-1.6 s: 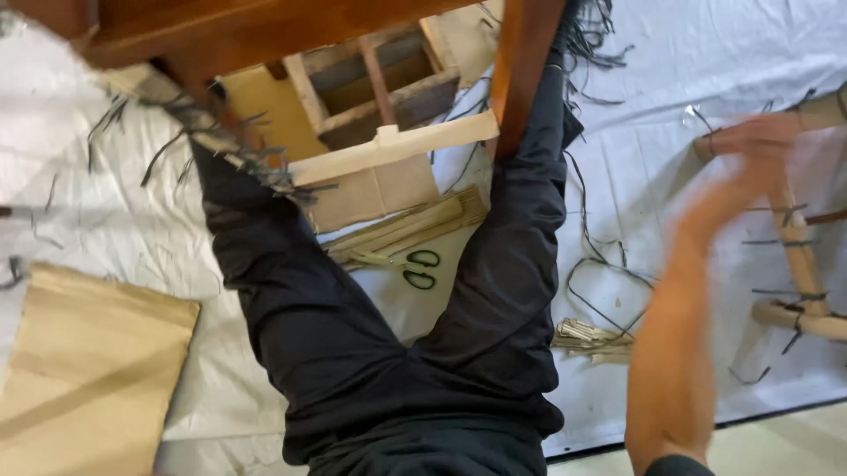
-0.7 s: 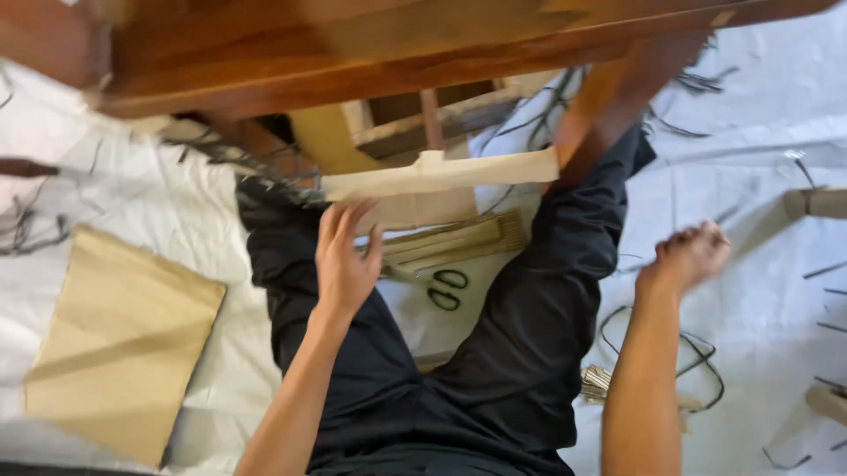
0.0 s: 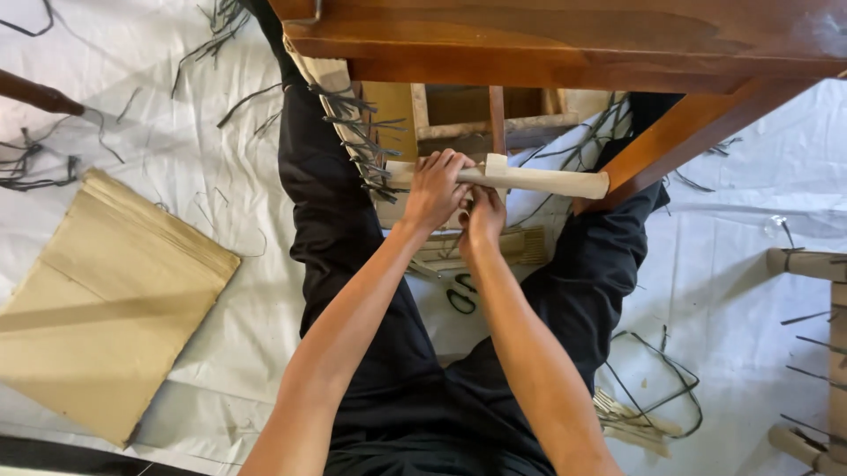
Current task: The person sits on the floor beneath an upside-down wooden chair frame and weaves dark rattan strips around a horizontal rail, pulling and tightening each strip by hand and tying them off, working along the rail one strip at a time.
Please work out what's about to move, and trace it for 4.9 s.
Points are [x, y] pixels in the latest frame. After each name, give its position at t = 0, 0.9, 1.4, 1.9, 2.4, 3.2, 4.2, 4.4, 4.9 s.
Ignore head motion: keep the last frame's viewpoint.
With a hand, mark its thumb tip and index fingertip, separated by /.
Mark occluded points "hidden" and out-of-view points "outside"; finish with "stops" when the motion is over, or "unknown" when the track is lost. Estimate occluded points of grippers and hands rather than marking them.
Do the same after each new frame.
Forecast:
dark tying strip: [468, 201] [465, 157] [463, 147] [476, 141] [469, 143] [465, 163] [464, 175] [450, 179] [467, 174]
left hand: [467, 187]/[469, 167] [471, 150]/[463, 152] [469, 163]/[464, 162] [473, 169]/[473, 162] [465, 154]/[460, 159] [462, 155]/[457, 159] [457, 180]/[453, 191] [460, 180]/[457, 192] [453, 205]/[457, 211]
right hand: [475, 187]/[471, 182] [469, 180]/[461, 192] [477, 193]/[463, 201] [480, 111]/[471, 126] [509, 174]/[492, 178] [455, 189]/[459, 188] [487, 191]/[481, 179] [467, 187]/[460, 175] [475, 152]/[471, 158]

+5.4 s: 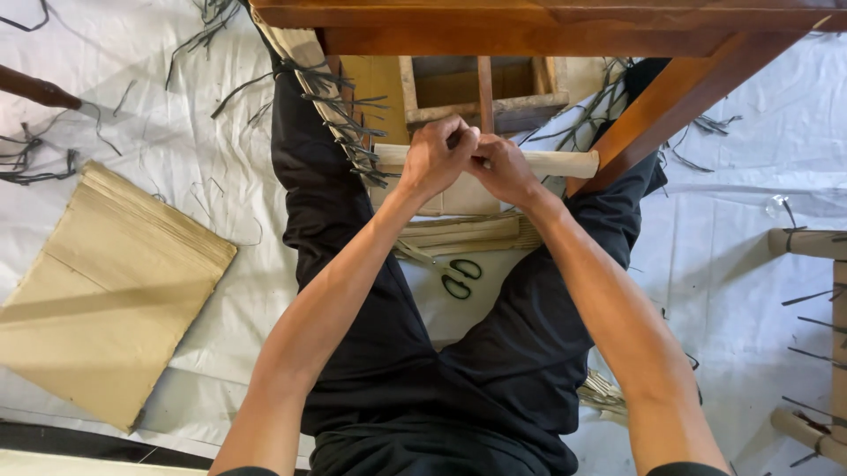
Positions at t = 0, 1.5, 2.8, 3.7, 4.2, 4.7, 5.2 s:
dark tying strip: [470, 153] [466, 173] [468, 154] [466, 152] [463, 157] stops
left hand: [467, 127]/[459, 139] [457, 159]/[454, 173] [443, 180]/[441, 188] [463, 131]/[459, 131] [457, 160]/[461, 152] [462, 162]/[457, 157] [459, 156]/[459, 146]
right hand: [463, 163]/[464, 155] [475, 174]/[464, 160] [471, 142]/[477, 148] [465, 157]/[463, 150] stops

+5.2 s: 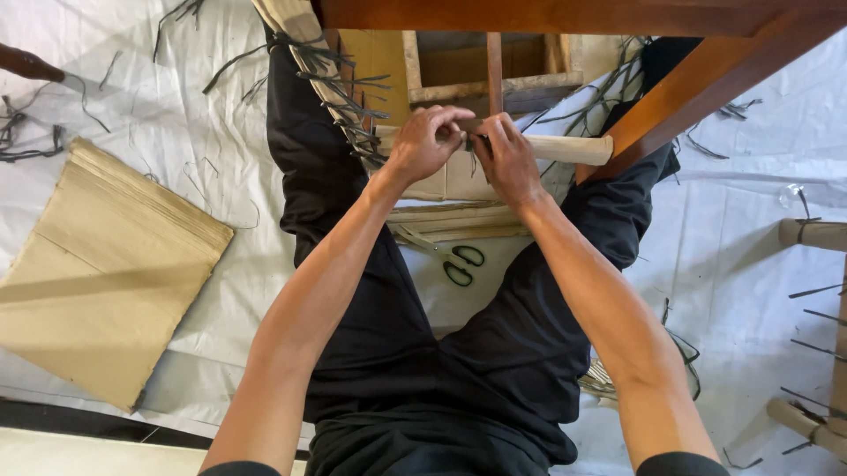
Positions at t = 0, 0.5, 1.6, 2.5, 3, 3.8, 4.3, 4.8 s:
thin dark tying strip: hidden hidden [520, 186] [445, 222] [467, 194] [442, 142] [436, 138] [437, 91]
left hand: [462, 136]/[463, 125] [461, 133]/[456, 131] [415, 216]/[415, 208] [437, 221]/[442, 221] [430, 198]/[428, 187] [450, 113]/[441, 117] [434, 125]/[432, 119] [443, 123]/[441, 113]
right hand: [473, 139]/[480, 131] [477, 148]/[483, 146] [503, 193]/[512, 185] [454, 222]/[451, 212] [463, 201]/[457, 201] [441, 140]/[443, 137] [436, 157]/[428, 166] [446, 53]/[441, 74]

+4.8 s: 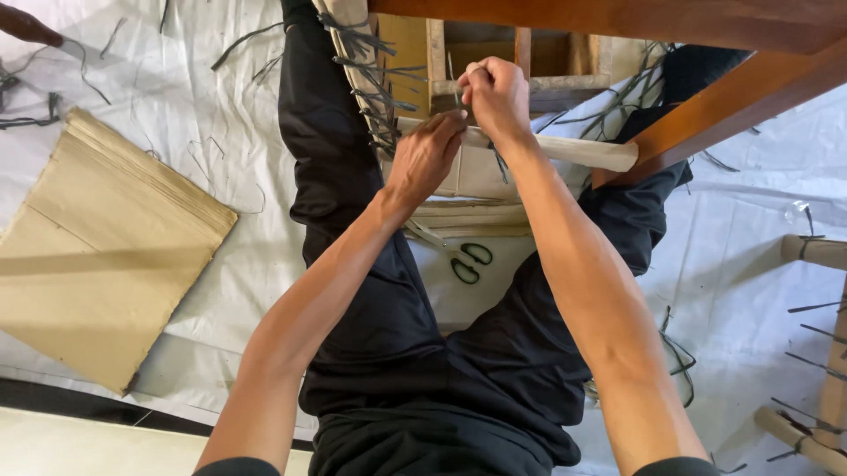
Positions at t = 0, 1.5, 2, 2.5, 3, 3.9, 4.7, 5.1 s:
thin dark tying strip: [461, 103] [453, 149] [457, 147] [452, 152] [456, 157] [460, 143] [464, 151] [462, 139]
left hand: [465, 137]/[463, 127] [449, 159]/[444, 157] [447, 160]/[447, 163] [441, 187]/[444, 184] [439, 197]/[440, 195] [438, 133]/[449, 121] [457, 140]/[461, 150] [439, 175]/[445, 177]
right hand: [473, 64]/[465, 84] [445, 208]/[440, 206] [469, 162]/[464, 149] [462, 131]/[463, 129] [473, 117]/[474, 120] [467, 149]/[466, 150] [469, 151]/[466, 144] [471, 115]/[480, 111]

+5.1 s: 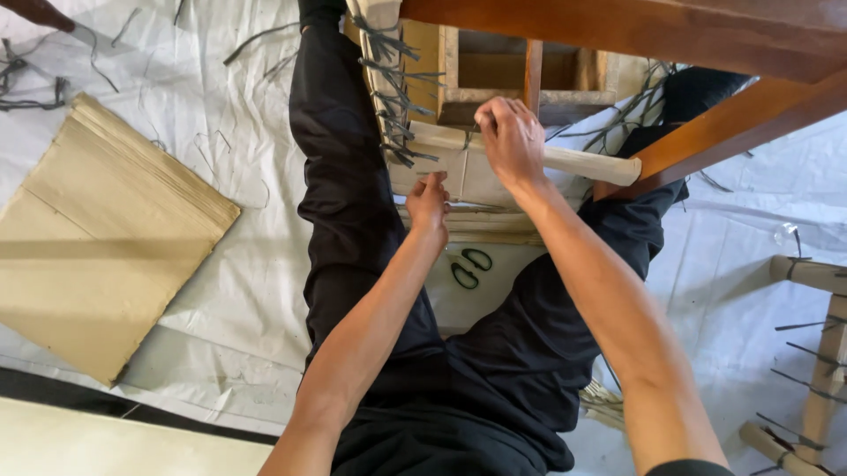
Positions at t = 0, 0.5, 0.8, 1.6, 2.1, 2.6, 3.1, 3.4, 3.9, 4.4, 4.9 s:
thin dark tying strip: [467, 141] [468, 138] [475, 135] [473, 147] [473, 149] [469, 149] [468, 148] [470, 150] [438, 144] stops
left hand: [442, 177]/[448, 178] [455, 174]/[453, 176] [465, 136]/[464, 127] [470, 148]/[468, 142] [467, 149]/[466, 142] [463, 144]/[462, 136] [462, 152]/[460, 143] [462, 140]/[459, 136] [415, 203]/[422, 190] [414, 231]/[415, 216] [404, 240]/[400, 228]
right hand: [479, 117]/[487, 114] [468, 170]/[467, 157] [470, 163]/[471, 158] [480, 153]/[481, 152] [472, 153]/[472, 152] [471, 160]/[469, 155] [471, 160]/[468, 158] [482, 183]/[476, 180] [614, 291]/[609, 286] [558, 330]/[563, 333] [635, 255]/[650, 250]

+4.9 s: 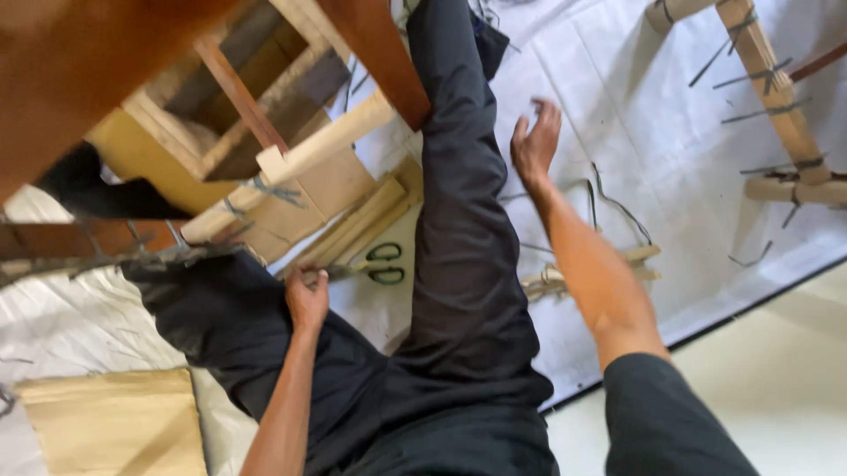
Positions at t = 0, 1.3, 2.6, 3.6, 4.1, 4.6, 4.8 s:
tangled bunch of dark strips: hidden [520, 12] [475, 81] stops
short dark tying strip: hidden hidden [529, 157] [321, 260] [259, 227] [259, 192] [256, 204]
left hand: [322, 272]/[312, 265] [337, 279]/[331, 271] [341, 267]/[334, 259] [293, 247]/[309, 236] [204, 220]/[179, 197] [230, 169]/[225, 182] [218, 173]/[209, 176]
right hand: [524, 119]/[534, 102] [533, 70]/[532, 82] [535, 143]/[525, 149] [327, 263]/[332, 269] [271, 226]/[270, 224] [248, 196]/[249, 180] [255, 191]/[258, 194]

